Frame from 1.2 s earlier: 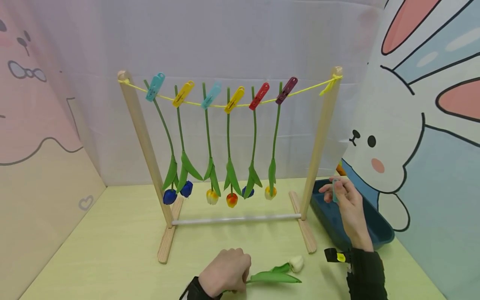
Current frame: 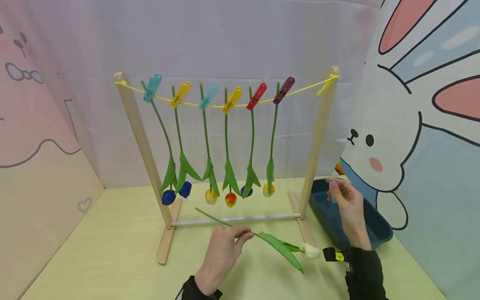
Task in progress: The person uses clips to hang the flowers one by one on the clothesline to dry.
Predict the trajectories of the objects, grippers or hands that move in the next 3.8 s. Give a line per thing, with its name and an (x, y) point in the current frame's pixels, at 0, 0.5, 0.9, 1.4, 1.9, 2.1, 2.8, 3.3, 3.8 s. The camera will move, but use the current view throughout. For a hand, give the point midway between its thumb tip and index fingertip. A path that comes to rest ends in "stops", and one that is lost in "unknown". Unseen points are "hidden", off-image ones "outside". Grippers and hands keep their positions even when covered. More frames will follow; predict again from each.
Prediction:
white tulip with green stem: (255, 234) (251, 224) (247, 217) (245, 217) (244, 217) (243, 216) (280, 183) (298, 155) hidden
light blue clothespin: (333, 194) (333, 195) (333, 195) (332, 194) (331, 193) (329, 191) (340, 142) (334, 88) hidden
left hand: (253, 235) (250, 224) (244, 218) (237, 220) (235, 216) (236, 214) (280, 186) (300, 154) unknown
right hand: (327, 182) (326, 182) (326, 182) (326, 182) (326, 183) (324, 183) (342, 137) (342, 74) unknown

